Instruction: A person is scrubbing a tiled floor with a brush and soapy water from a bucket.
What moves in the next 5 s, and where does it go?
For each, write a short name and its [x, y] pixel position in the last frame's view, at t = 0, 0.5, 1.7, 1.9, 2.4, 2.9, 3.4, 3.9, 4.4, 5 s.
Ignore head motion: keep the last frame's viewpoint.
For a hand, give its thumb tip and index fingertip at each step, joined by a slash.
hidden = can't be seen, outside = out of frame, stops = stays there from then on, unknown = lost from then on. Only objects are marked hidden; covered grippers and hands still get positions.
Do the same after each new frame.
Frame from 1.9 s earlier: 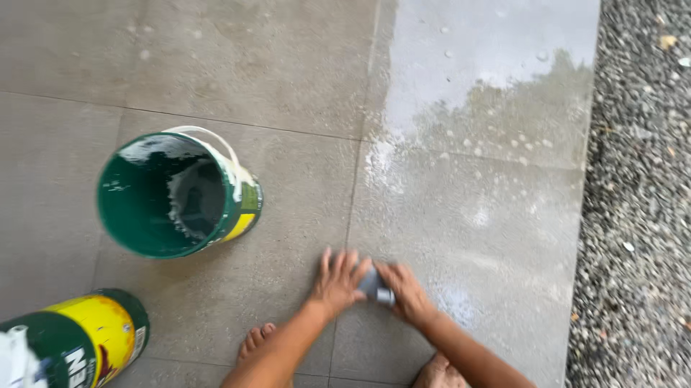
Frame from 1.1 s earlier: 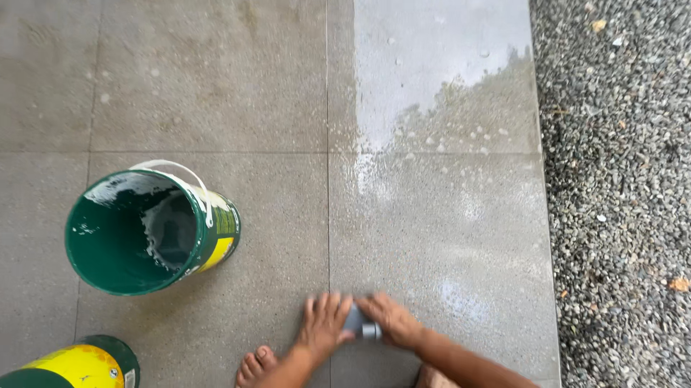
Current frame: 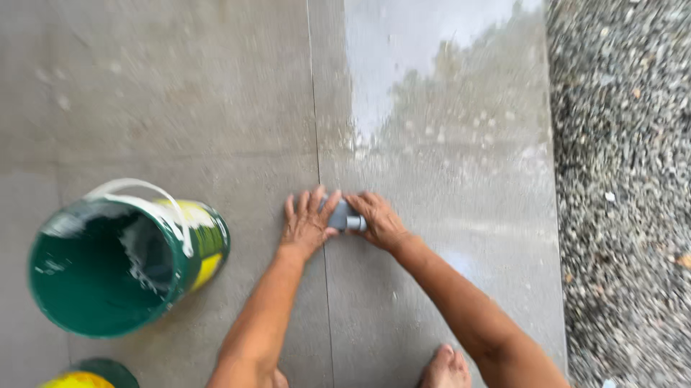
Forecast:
gray-blue scrub brush: [339, 213] [341, 337] [309, 282] [316, 310] [324, 292] [330, 299] [352, 245] [340, 162] [391, 302] [390, 209]
left hand: [336, 237]/[341, 195] [336, 318]/[341, 307] [309, 301]/[303, 257] [321, 328]/[312, 290] [322, 312]/[318, 271] [345, 306]/[334, 256] [343, 270]/[345, 230] [337, 186]/[338, 146] [388, 323]/[388, 283] [384, 234]/[387, 197]
right hand: [346, 238]/[345, 201] [340, 341]/[330, 321] [323, 304]/[316, 273] [335, 316]/[327, 301] [330, 309]/[335, 294] [337, 300]/[336, 291] [362, 263]/[359, 242] [349, 192]/[354, 158] [404, 305]/[393, 288] [394, 238]/[397, 207]

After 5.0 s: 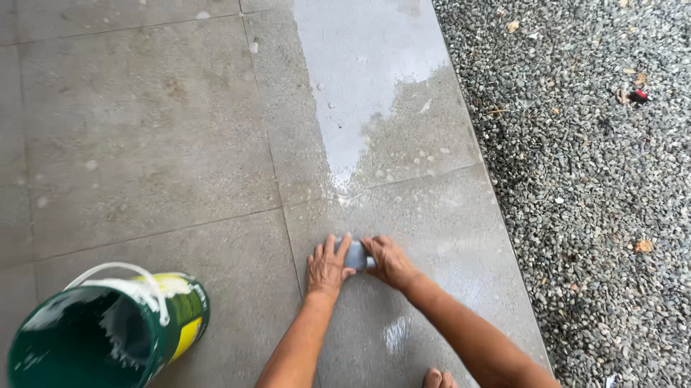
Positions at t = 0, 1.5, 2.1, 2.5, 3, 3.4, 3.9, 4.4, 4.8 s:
gray-blue scrub brush: [354, 254] [346, 297] stops
open green and yellow bucket with white handle: [106, 332] [221, 346] [266, 357] [250, 345] [250, 340] [246, 346] [229, 323] [227, 323] [237, 323]
left hand: [354, 279]/[350, 244] [162, 357]/[162, 316] [276, 370]/[281, 339] [225, 342]/[225, 310] [237, 339]/[239, 306] [247, 338]/[248, 312] [184, 338]/[177, 306] [171, 341]/[164, 309] [190, 341]/[183, 306]
right hand: [364, 281]/[361, 251] outside/[229, 384] [449, 378]/[455, 382] [290, 266]/[296, 286] [293, 344]/[277, 348] [241, 311]/[235, 300] [261, 265]/[263, 268] [323, 260]/[320, 243] [309, 315]/[305, 318]

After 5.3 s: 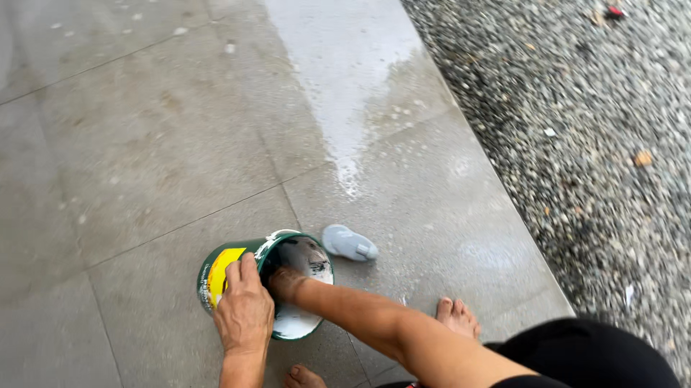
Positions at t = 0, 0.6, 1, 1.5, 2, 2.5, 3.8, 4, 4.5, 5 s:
gray-blue scrub brush: [349, 244] [349, 244] [339, 242] [344, 247] [347, 233] [361, 219] [408, 358] [444, 348] [466, 340] outside
open green and yellow bucket with white handle: [267, 283] [251, 286] [233, 279] [191, 267] [270, 253] stops
left hand: [257, 287]/[250, 262] [212, 303]/[199, 274] [185, 298]/[175, 288] [163, 310]/[129, 315] [362, 289]/[357, 254] [356, 255]/[361, 213] [399, 352]/[430, 345] [426, 352]/[467, 335] [448, 337]/[494, 331] outside/[458, 378]
right hand: [268, 302]/[272, 291] [394, 207]/[384, 195] [351, 268]/[346, 257] [363, 274]/[349, 240] [365, 244]/[346, 221] [364, 226]/[355, 211] [412, 370]/[423, 345] [452, 361]/[460, 339] [479, 364]/[490, 337] outside/[450, 381]

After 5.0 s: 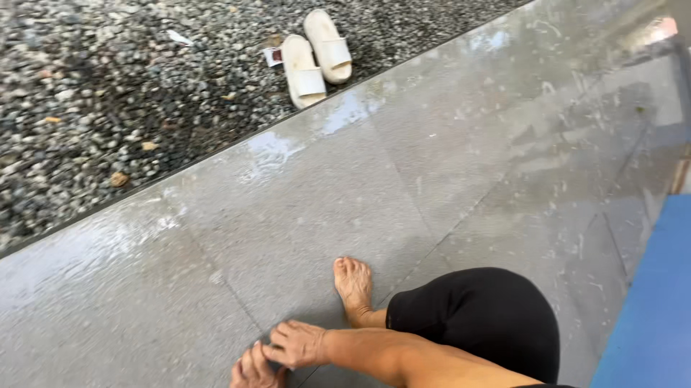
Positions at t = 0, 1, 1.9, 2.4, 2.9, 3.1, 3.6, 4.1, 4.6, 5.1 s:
gray-blue scrub brush: [276, 364] [288, 262] [217, 236] [217, 236] [217, 236] [217, 236] [217, 236] [239, 251] [234, 217] [234, 193]
left hand: [286, 366]/[260, 348] [292, 289]/[271, 259] outside unknown
right hand: [271, 361]/[264, 354] [284, 259]/[268, 256] [323, 231]/[323, 228] [364, 270]/[365, 269] unknown

